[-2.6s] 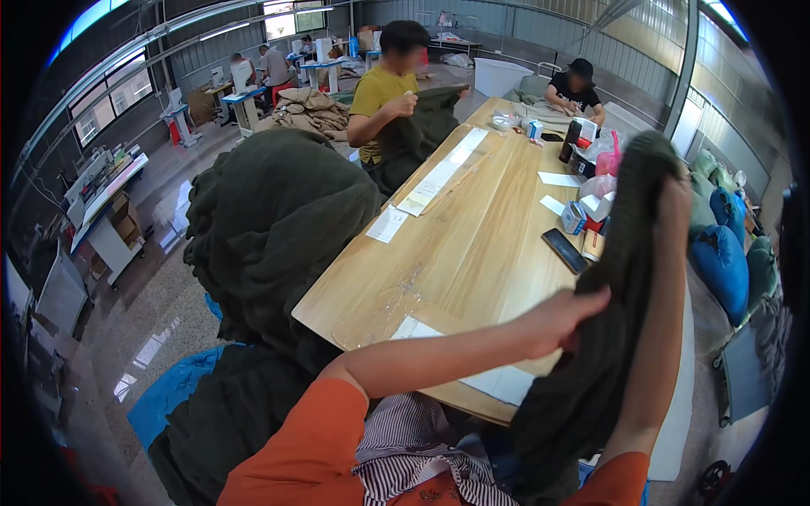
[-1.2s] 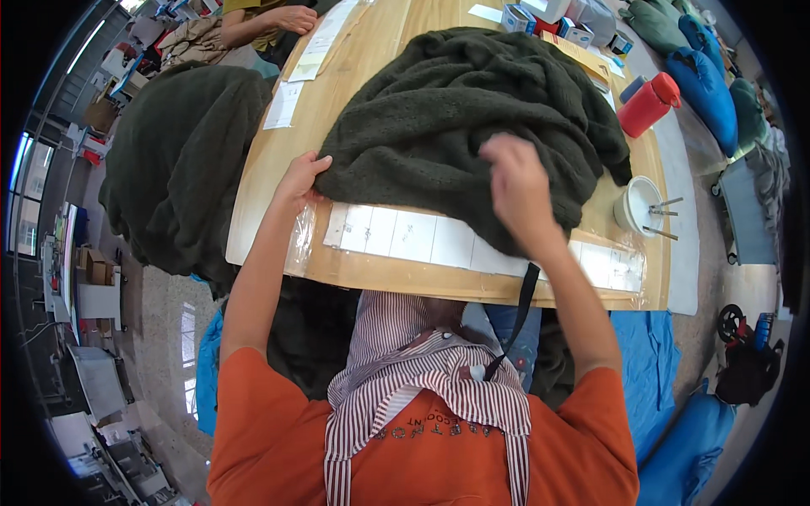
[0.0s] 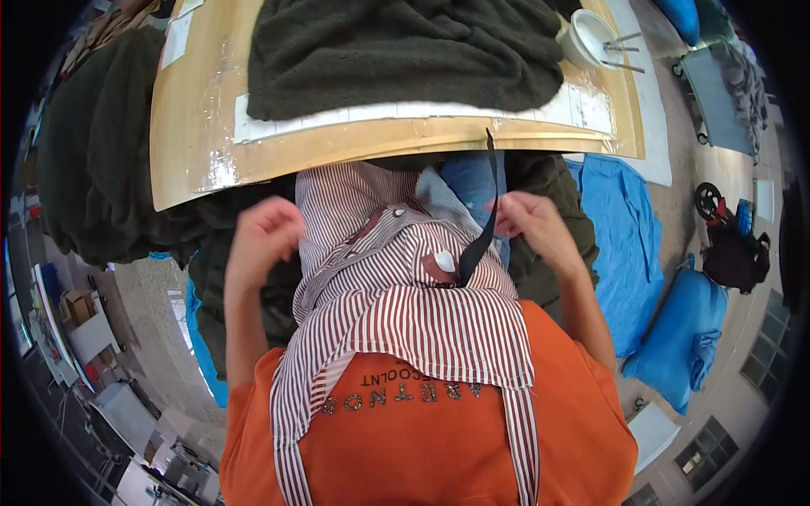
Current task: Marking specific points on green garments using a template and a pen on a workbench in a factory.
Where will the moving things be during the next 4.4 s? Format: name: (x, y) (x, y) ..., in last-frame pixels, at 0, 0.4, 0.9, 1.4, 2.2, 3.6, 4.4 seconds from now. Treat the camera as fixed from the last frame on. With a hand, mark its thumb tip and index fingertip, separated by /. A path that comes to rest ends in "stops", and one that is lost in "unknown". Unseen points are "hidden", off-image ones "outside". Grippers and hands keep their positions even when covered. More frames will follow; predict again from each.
thin white-tipped marking pen: (624, 66) (624, 66) (624, 66) (624, 66) (624, 66) (616, 63) (434, 65)
left hand: (299, 223)/(298, 222) (347, 327)/(352, 317) (325, 312)/(326, 303) (314, 253)/(316, 248) (324, 291)/(324, 288) (419, 120)/(410, 88) (457, 154)/(471, 120)
right hand: (504, 193)/(491, 199) (397, 206)/(382, 211) (309, 314)/(307, 311) (323, 313)/(325, 308) (315, 297)/(317, 289) (626, 54)/(620, 55) (443, 47)/(435, 61)

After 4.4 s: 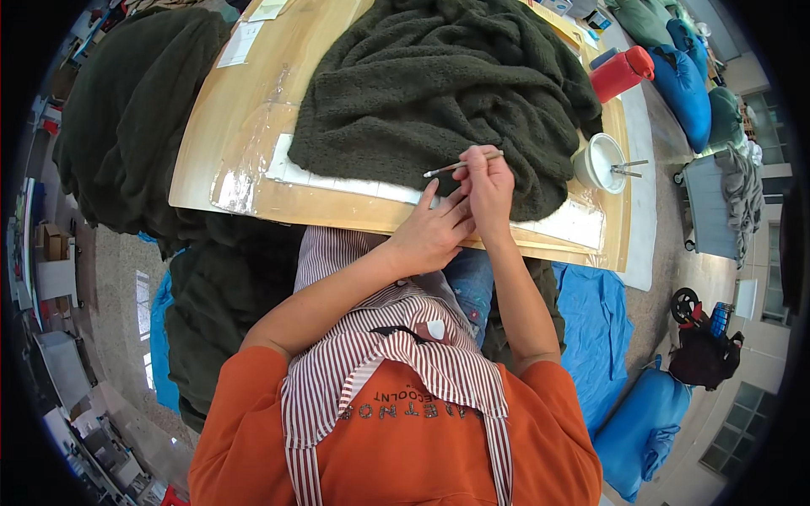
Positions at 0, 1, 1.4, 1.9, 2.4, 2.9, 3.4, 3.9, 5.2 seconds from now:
dark green knit sweater: (440, 101) (440, 101) (440, 101) (440, 101) (440, 101) (440, 101) (473, 102) (212, 167) hidden
thin white-tipped marking pen: (462, 164) (423, 139) (415, 144) (366, 144) (378, 134) (620, 168) (626, 174) stops
left hand: (458, 245)/(478, 219) (459, 248)/(482, 220) (461, 243)/(484, 216) (470, 237)/(482, 211) (469, 239)/(482, 212) (374, 95)/(371, 81) (430, 64)/(435, 45) (281, 337)/(275, 328) (290, 252)/(289, 256)
right hand: (474, 149)/(464, 159) (432, 119)/(424, 134) (417, 124)/(414, 137) (369, 125)/(367, 137) (375, 122)/(372, 132) (622, 167)/(620, 167) (569, 177)/(551, 166) (197, 187)/(205, 153) (503, 314)/(504, 310)

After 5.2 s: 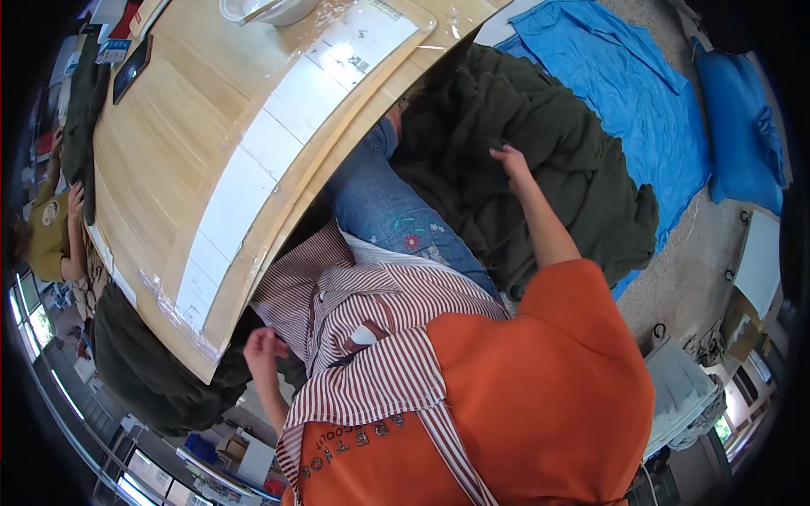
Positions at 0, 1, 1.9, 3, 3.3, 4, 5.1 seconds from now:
dark green knit sweater: (500, 158) (277, 290) (203, 329) (217, 394) (339, 254) (335, 307) (310, 305)
left hand: (271, 332)/(275, 332) (160, 415)/(169, 418) (253, 413)/(246, 390) (248, 497)/(210, 484) (391, 338)/(390, 298) (280, 329)/(274, 320) (295, 335)/(280, 304)
right hand: (493, 154)/(493, 147) (431, 174)/(422, 163) (134, 475)/(107, 461) (244, 168)/(203, 165) (409, 152)/(396, 113) unknown

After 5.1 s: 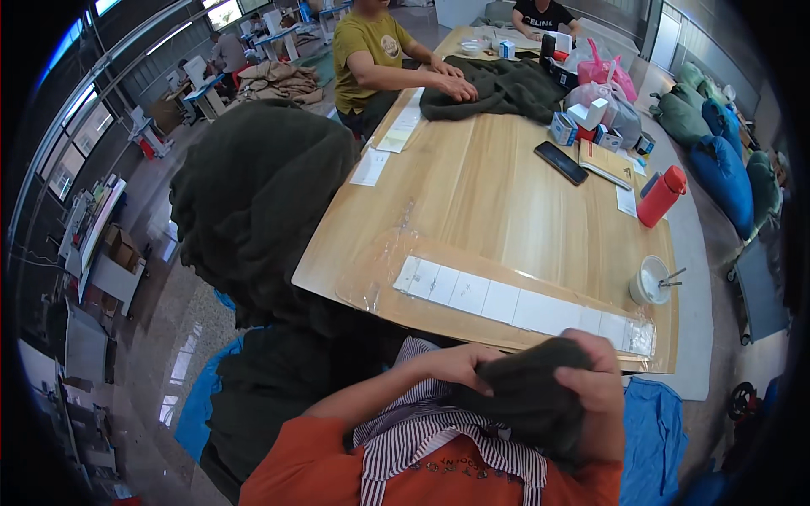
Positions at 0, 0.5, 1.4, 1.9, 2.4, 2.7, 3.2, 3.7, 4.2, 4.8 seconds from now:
dark green knit sweater: (532, 395) (522, 395) (494, 360) (480, 361) (494, 366) stops
thin white-tipped marking pen: (670, 283) (670, 283) (670, 283) (670, 283) (670, 283) (670, 283) (661, 289) (675, 299) (541, 297) (546, 290)
left hand: (487, 394)/(510, 374) (405, 410)/(438, 370) (414, 280)/(417, 277) (410, 287)/(412, 285) (467, 307)/(467, 290) (486, 344)/(494, 321) (502, 344)/(510, 321) (507, 357)/(517, 326) (508, 359)/(517, 327) unknown
right hand: (555, 376)/(548, 352) (667, 372)/(649, 353) (608, 362)/(610, 354) (581, 310)/(584, 310) (572, 310)/(576, 306) (597, 317)/(603, 314) (659, 285)/(658, 286) (681, 293)/(672, 294) (545, 290)/(538, 296) (548, 281)/(540, 287)

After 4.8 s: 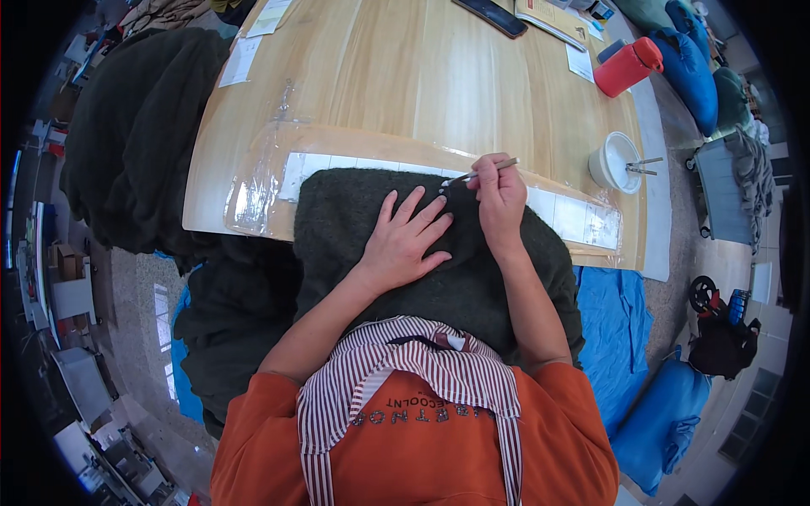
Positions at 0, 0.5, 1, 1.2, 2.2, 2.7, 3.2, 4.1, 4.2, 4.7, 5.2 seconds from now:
dark green knit sweater: (437, 256) (437, 256) (437, 256) (437, 256) (437, 256) (437, 256) (422, 236) (465, 159) (464, 157) (476, 163) (452, 94)
thin white-tipped marking pen: (478, 173) (442, 153) (395, 153) (376, 157) (632, 182) (634, 193) stops
right hand: (481, 159)/(471, 167) (439, 144)/(433, 152) (398, 141)/(392, 153) (374, 146)/(374, 157) (634, 175)/(632, 179) (592, 249)/(598, 236) (483, 263)/(482, 250) (493, 265)/(500, 236) (493, 266)/(499, 240) (501, 242)/(507, 225) (505, 60)/(518, 45)

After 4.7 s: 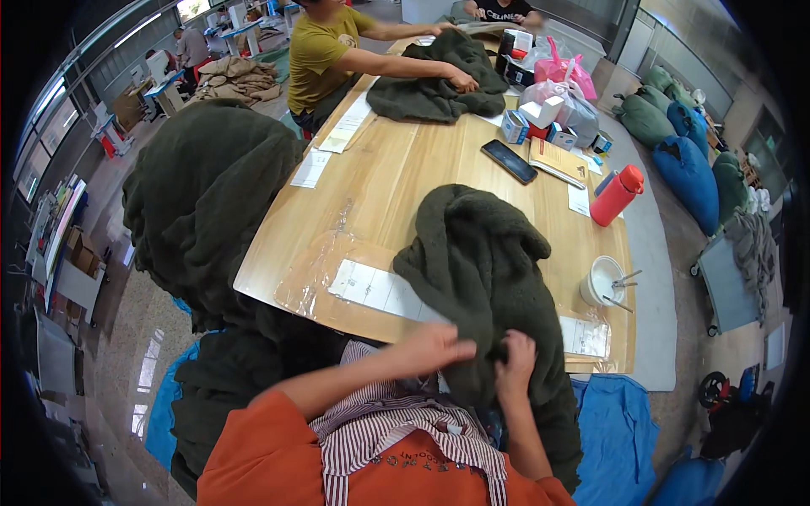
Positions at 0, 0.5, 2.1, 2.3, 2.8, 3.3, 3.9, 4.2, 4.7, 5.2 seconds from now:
dark green knit sweater: (487, 291) (473, 232) (467, 228) (469, 234) (463, 242) (477, 244) (466, 246) stops
thin white-tipped marking pen: (618, 304) (618, 304) (618, 304) (618, 304) (618, 304) (618, 304) (624, 297) (567, 299) (485, 295) (453, 284)
left hand: (474, 347)/(443, 345) (394, 145)/(396, 155) (363, 260)/(359, 255) (360, 270)/(359, 263) (355, 271)/(353, 256) (347, 270)/(346, 258) (351, 271)/(351, 263) (485, 362)/(494, 338) (481, 368)/(498, 339) (478, 367)/(496, 337)
right hand: (502, 355)/(507, 340) (516, 204)/(528, 190) (507, 302)/(501, 291) (517, 319)/(508, 310) (482, 300)/(485, 279) (612, 311)/(623, 314) (639, 299)/(634, 298) (594, 301)/(583, 299) (492, 284)/(485, 289) (458, 273)/(452, 279)

